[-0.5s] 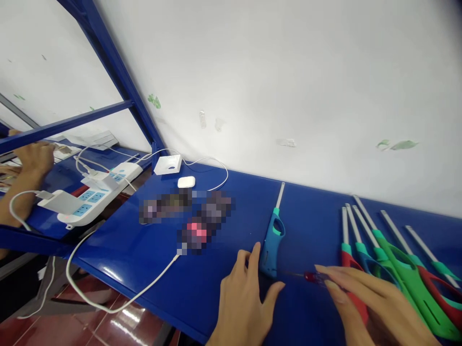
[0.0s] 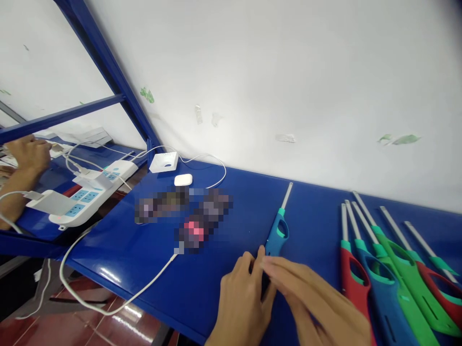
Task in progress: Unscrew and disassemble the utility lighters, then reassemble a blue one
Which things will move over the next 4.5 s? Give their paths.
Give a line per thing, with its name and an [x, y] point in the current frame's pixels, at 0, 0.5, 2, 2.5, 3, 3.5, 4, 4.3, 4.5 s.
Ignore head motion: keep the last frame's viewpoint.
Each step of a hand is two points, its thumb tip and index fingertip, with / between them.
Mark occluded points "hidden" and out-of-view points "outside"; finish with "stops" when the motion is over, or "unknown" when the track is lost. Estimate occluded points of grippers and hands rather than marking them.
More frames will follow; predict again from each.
small screwdriver with a red and clear handle: [301, 275] [291, 272] hidden [285, 266] [285, 266] [285, 267] [288, 273] [289, 276] [287, 268]
right hand: [287, 290]/[270, 274] [311, 278]/[300, 270] unknown

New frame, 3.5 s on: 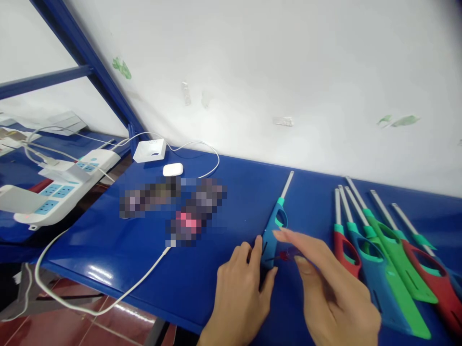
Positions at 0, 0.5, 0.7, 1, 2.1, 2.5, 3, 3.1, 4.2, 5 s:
blue utility lighter: [276, 219] [277, 219] [278, 219] [277, 219] [279, 218] [278, 219] [281, 220] [281, 221] [288, 225] [276, 219]
small screwdriver with a red and clear handle: [285, 256] [288, 262] [290, 265] [287, 257] [296, 258] [299, 258] hidden hidden hidden hidden
left hand: [265, 265]/[261, 238] [265, 266]/[261, 239] [265, 266]/[261, 238] [266, 266]/[261, 239] [266, 265]/[261, 238] [267, 265]/[261, 238] [270, 268]/[266, 241] [270, 267]/[266, 241] [270, 273]/[273, 244] [264, 272]/[276, 250]
right hand: [295, 260]/[281, 241] [289, 268]/[281, 264] [294, 270]/[286, 266] [303, 265]/[285, 251] [299, 266]/[293, 260] [306, 259]/[298, 256] [299, 257]/[293, 253] [281, 260]/[281, 259] [275, 261]/[277, 274] [278, 279]/[274, 288]

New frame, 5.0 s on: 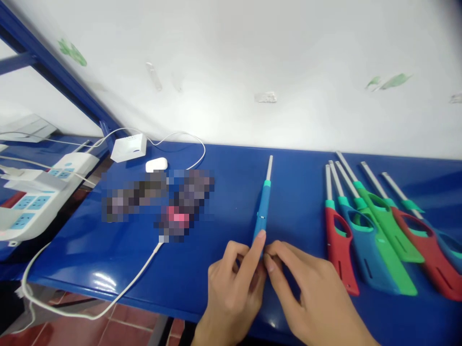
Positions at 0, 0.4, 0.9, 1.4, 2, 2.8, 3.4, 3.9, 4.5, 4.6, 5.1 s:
small screwdriver with a red and clear handle: hidden hidden hidden [304, 248] [297, 253] [291, 255] [298, 254] [351, 275] [350, 288] [351, 289] hidden
left hand: [256, 257]/[264, 235] [259, 256]/[264, 233] [261, 252]/[256, 228] [263, 253]/[257, 231] [262, 251]/[257, 230] [262, 248]/[254, 229] [251, 249]/[258, 239] [250, 242]/[256, 241] [242, 234]/[243, 241] [239, 234]/[241, 239] [221, 233]/[234, 228]
right hand: [270, 263]/[267, 271] [270, 261]/[268, 269] [334, 257]/[318, 223] [321, 246]/[325, 223] [314, 261]/[304, 256] [294, 260]/[300, 271] [294, 251]/[290, 252] [375, 249]/[385, 236] [350, 248]/[341, 236] [349, 249]/[339, 238] [303, 235]/[291, 213]

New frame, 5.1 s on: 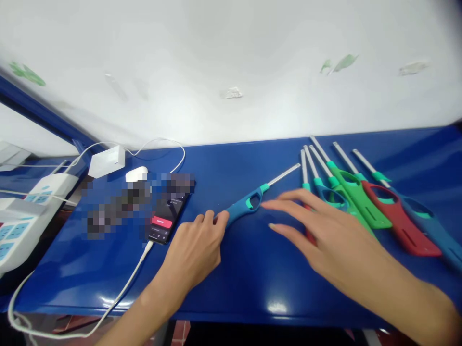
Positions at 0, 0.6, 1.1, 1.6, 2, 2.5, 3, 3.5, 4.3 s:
small screwdriver with a red and clear handle: hidden hidden [266, 208] [266, 208] [271, 231] [391, 250] [338, 248] [334, 250] [328, 254]
left hand: [205, 232]/[218, 226] [202, 215]/[198, 233] [224, 242]/[227, 233] [224, 243]/[226, 235] [221, 245]/[226, 238] [315, 261]/[301, 225] [294, 258]/[287, 231] stops
right hand: [274, 221]/[262, 202] [242, 215]/[232, 200] [260, 257]/[252, 255] [308, 234]/[313, 228] [265, 235]/[256, 235] [399, 255]/[415, 223] [345, 256]/[349, 238] [321, 261]/[321, 256] [332, 263]/[330, 271]

